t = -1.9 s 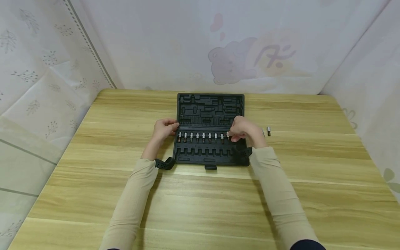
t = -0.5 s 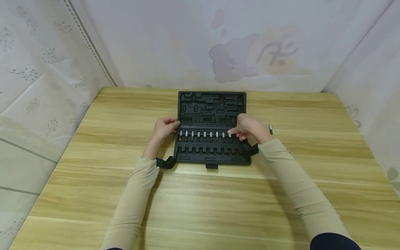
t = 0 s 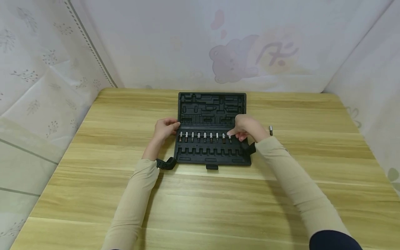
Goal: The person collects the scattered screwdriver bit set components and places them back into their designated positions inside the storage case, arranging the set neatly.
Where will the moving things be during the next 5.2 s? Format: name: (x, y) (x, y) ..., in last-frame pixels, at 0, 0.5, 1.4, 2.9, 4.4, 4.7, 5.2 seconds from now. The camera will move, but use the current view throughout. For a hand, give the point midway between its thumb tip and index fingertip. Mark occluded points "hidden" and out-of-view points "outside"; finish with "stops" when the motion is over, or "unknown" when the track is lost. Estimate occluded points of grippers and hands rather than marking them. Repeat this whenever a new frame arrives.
silver and black screwdriver bit: (271, 131) (271, 131) hidden (271, 131) (262, 133) (257, 134) (245, 133)
right hand: (238, 136) (240, 137) (254, 130) (279, 130) (269, 134) (264, 134) (253, 135)

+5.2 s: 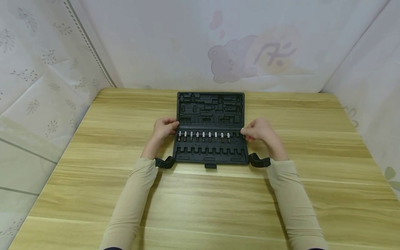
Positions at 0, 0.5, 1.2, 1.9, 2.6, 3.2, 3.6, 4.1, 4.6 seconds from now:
silver and black screwdriver bit: (243, 133) (237, 135) stops
right hand: (252, 135) (245, 136) (243, 138) (245, 136) (250, 129) (265, 125) (271, 127) (270, 130) (270, 131)

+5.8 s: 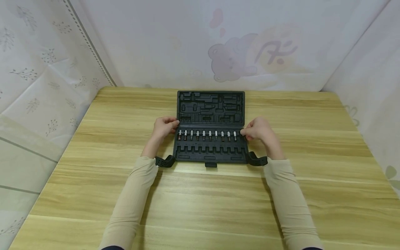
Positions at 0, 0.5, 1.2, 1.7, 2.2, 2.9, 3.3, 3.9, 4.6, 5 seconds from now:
left hand: (184, 120) (184, 120) (184, 120) (184, 120) (184, 120) (184, 120) (184, 118) (183, 97) (184, 92) (182, 91)
right hand: (252, 135) (251, 136) (250, 135) (249, 134) (252, 135) (253, 135) (251, 117) (251, 100) (252, 98) (254, 97)

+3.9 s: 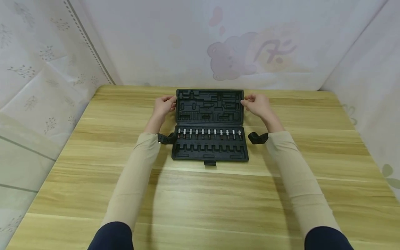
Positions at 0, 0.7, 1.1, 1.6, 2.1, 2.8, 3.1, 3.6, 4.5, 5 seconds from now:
black plastic storage case: (210, 125) (209, 126) (210, 125) (210, 126) (210, 130) (210, 139) (211, 140) stops
left hand: (182, 96) (183, 90) (182, 89) (180, 95) (179, 102) (179, 127) (180, 137) (181, 152) (184, 157) (190, 159)
right hand: (250, 99) (251, 96) (253, 96) (257, 99) (259, 105) (259, 127) (259, 138) (251, 152) (241, 157) (223, 159)

